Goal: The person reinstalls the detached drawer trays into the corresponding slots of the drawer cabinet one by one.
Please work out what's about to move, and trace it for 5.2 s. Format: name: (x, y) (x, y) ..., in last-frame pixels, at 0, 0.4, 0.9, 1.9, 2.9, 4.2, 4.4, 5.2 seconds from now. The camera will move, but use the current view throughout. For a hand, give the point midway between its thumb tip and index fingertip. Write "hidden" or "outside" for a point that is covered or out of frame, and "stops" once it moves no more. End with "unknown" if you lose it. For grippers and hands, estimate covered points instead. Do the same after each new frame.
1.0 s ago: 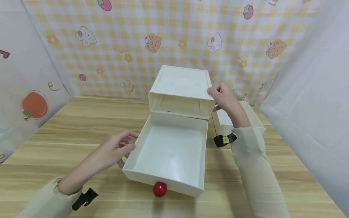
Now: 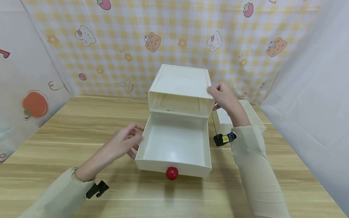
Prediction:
white drawer tray with red knob: (175, 144) (176, 140) (177, 135) (180, 135) (180, 136) (182, 130) (182, 129) (181, 127)
left hand: (142, 135) (144, 127) (146, 121) (168, 135) (170, 142) (173, 128) (174, 125) (173, 120)

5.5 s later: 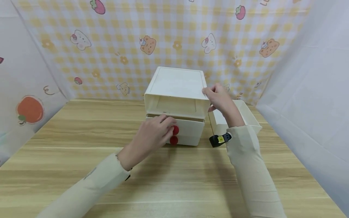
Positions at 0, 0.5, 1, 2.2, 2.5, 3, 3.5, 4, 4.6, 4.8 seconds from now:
left hand: (171, 127) (171, 131) (173, 130) (172, 127) (172, 128) (174, 114) (155, 77) (152, 80) (150, 82) (148, 83)

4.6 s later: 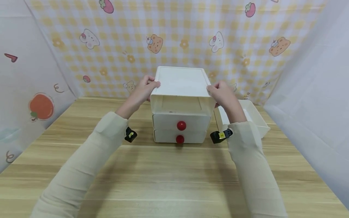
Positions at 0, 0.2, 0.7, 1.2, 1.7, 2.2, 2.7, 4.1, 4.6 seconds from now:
white drawer tray with red knob: (244, 119) (244, 119) (244, 119) (244, 119) (244, 119) (244, 119) (244, 119) (226, 120) (235, 118)
left hand: (156, 81) (154, 82) (151, 83) stops
right hand: (208, 89) (207, 87) (204, 84) (203, 85) (234, 93) unknown

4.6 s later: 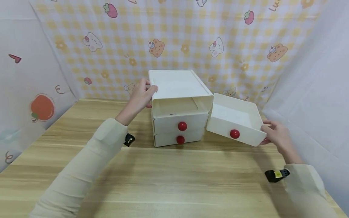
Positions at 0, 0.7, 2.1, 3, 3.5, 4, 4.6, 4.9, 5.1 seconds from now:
white drawer tray with red knob: (236, 120) (257, 134) (204, 138) (187, 134) (188, 132) (188, 129) (188, 125) stops
right hand: (261, 125) (295, 141) (244, 138) (225, 134) (224, 131) (222, 125) (220, 119) (219, 115) (218, 114)

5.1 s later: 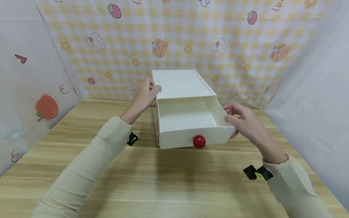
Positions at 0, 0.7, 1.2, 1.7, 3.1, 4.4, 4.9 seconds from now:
right hand: (222, 113) (220, 111) (219, 108) (218, 107) (204, 108) (195, 121) (194, 117)

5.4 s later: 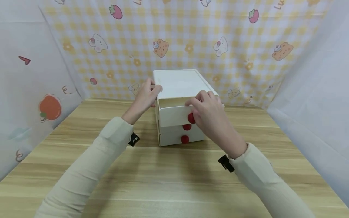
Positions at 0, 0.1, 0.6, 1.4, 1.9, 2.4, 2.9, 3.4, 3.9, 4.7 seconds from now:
white drawer tray with red knob: (184, 129) (184, 129) (184, 129) (184, 129) (184, 129) (184, 129) (184, 129) (184, 129) (183, 121) (183, 117)
white drawer tray with red knob: (188, 112) (187, 111) (186, 109) (186, 107) (187, 107) (187, 107) (187, 107) (187, 107) (185, 104) (186, 100)
left hand: (156, 87) (157, 86) (156, 87) (157, 85) (155, 90) (161, 102) (157, 109) (156, 108) (155, 106) (157, 108)
right hand: (190, 108) (190, 106) (189, 101) (189, 97) (202, 96) (209, 104) stops

